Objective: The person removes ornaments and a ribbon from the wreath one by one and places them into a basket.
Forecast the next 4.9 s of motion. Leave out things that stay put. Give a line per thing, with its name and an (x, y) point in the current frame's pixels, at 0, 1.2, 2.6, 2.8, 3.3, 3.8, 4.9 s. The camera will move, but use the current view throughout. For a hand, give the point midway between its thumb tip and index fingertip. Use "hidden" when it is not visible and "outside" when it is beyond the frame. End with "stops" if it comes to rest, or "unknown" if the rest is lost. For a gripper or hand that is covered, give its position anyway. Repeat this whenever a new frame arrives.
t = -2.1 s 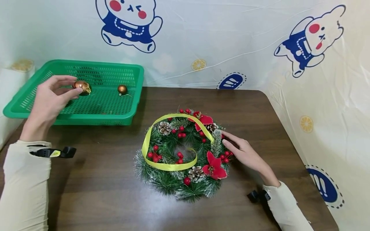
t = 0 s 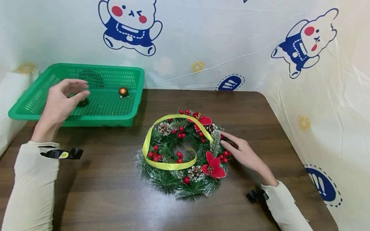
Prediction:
yellow satin ribbon: (155, 123) (155, 123) (156, 123) (158, 124) (157, 117) (165, 131) (134, 95)
left hand: (82, 88) (125, 108) (142, 143) (143, 141) (139, 129) (140, 137) (103, 103)
right hand: (215, 138) (216, 130) (200, 132) (203, 128) (212, 119) (225, 110) (209, 96)

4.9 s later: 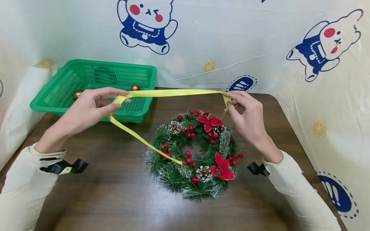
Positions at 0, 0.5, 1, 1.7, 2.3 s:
yellow satin ribbon: (147, 93) (140, 93) (129, 77) (116, 63) hidden
left hand: (119, 100) (95, 94) (84, 79) (80, 63) unknown
right hand: (222, 96) (222, 89) (203, 85) (170, 78) unknown

